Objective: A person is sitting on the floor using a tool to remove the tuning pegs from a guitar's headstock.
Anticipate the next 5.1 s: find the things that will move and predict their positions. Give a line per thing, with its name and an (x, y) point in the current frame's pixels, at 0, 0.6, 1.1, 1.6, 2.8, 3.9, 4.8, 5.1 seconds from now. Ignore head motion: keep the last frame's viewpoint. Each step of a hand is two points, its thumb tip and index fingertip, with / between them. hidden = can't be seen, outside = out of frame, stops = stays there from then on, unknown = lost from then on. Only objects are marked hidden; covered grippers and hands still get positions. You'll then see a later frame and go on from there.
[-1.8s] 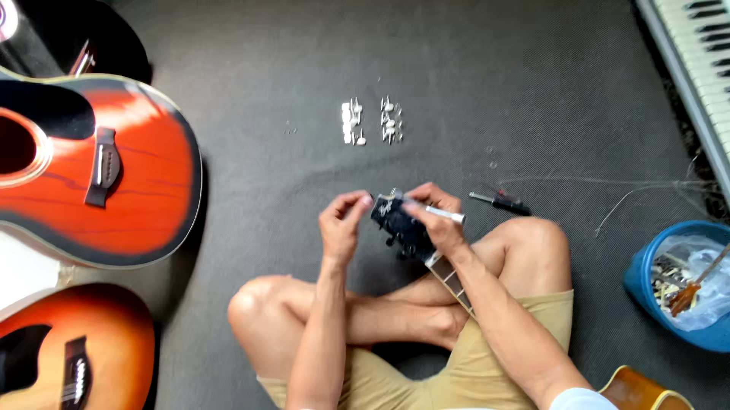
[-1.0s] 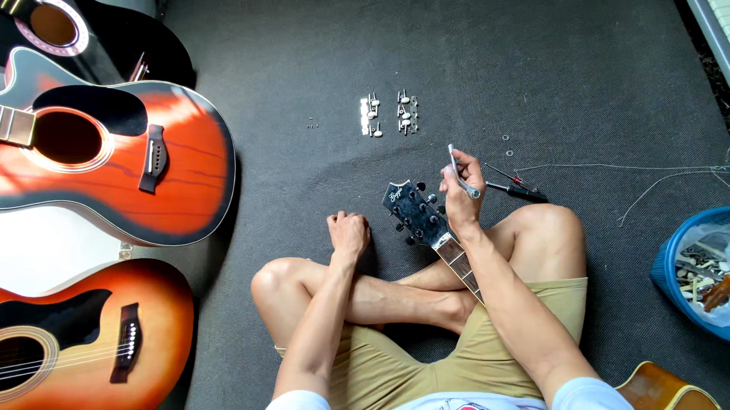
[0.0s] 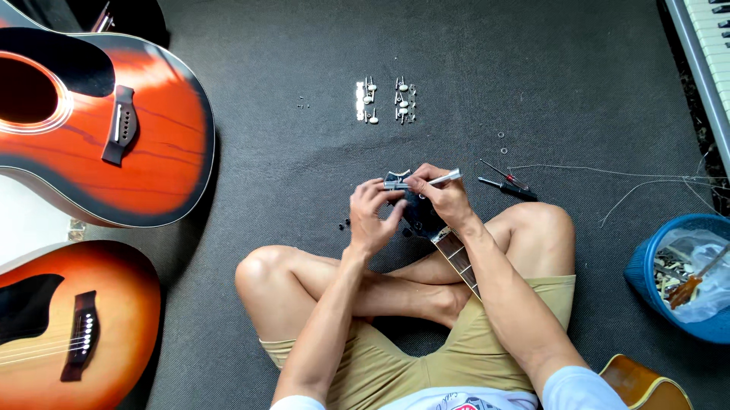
silver Y-shaped socket wrench: (420, 182) (417, 186) (417, 193) (416, 190) (420, 195) (409, 187) (409, 197) (409, 194)
left hand: (404, 199)/(401, 194) (424, 200)/(420, 197) (404, 189)/(406, 176) (382, 168)/(398, 186) (398, 195)/(392, 187) (411, 196)/(412, 207) stops
right hand: (410, 175)/(410, 185) (454, 165)/(437, 171) (461, 154)/(451, 198) (455, 152)/(452, 192) (439, 170)/(422, 176) (426, 198)/(423, 197) (420, 193)/(422, 190) (425, 191)/(422, 191)

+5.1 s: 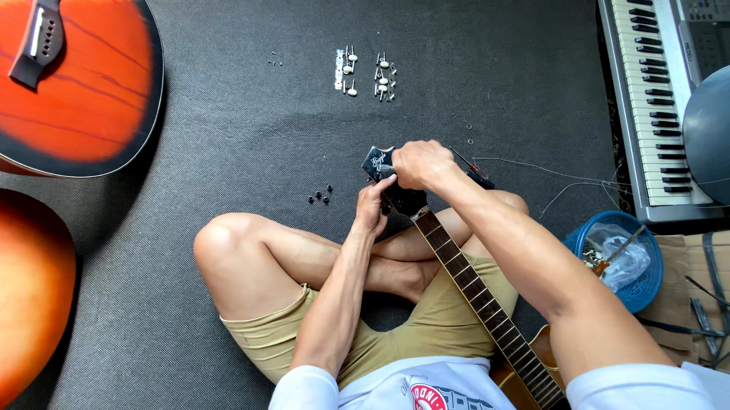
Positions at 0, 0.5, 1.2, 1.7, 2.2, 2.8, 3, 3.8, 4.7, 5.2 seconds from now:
silver Y-shaped socket wrench: (391, 170) (389, 173) (388, 178) (407, 185) (400, 149) (407, 155) (400, 160) (412, 166) (405, 156) (406, 177)
right hand: (408, 168)/(404, 169) (405, 174)/(400, 170) (407, 175)/(403, 176) (414, 178)/(418, 174) (412, 163)/(422, 164) (411, 167)/(424, 173) (409, 170)/(419, 173) (429, 168)/(422, 167) (411, 166)/(425, 172) (415, 170)/(420, 175)

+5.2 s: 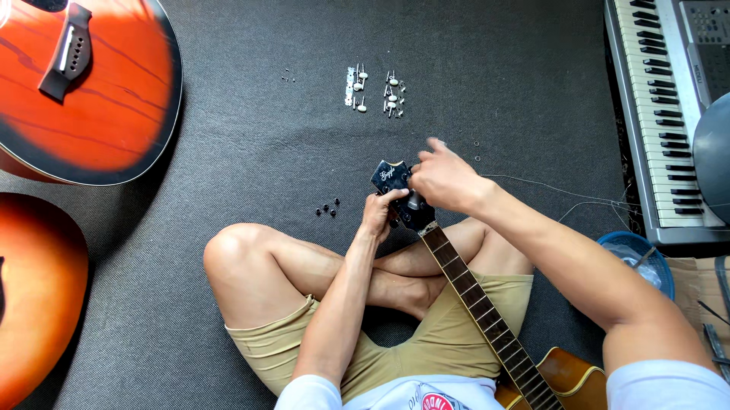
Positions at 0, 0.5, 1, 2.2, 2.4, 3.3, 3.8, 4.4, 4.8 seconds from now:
silver Y-shaped socket wrench: (415, 191) (463, 154) (475, 196) (472, 188) (472, 188) (420, 170) (408, 182) (416, 176) (416, 175)
left hand: (406, 195)/(400, 196) (390, 187)/(353, 175) (414, 193)/(416, 188) (422, 188)/(410, 186) (418, 187)/(407, 181) (405, 182)/(407, 176) (417, 192)/(416, 185) stops
right hand: (424, 185)/(429, 190) (459, 162)/(463, 159) (465, 197)/(466, 190) (463, 185)/(464, 182) (463, 187)/(464, 181) (429, 175)/(429, 174) (421, 182)/(423, 182) (428, 187)/(429, 176) (419, 178)/(423, 180)

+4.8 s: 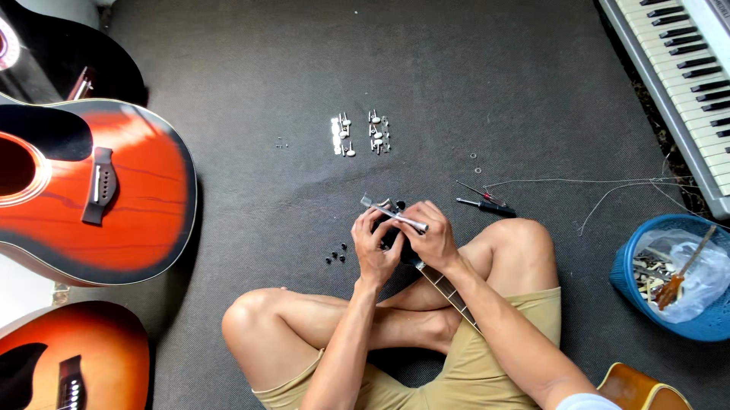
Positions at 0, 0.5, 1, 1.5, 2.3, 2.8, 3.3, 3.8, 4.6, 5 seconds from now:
left hand: (404, 229)/(399, 223) (400, 229)/(390, 208) (400, 227)/(398, 223) stops

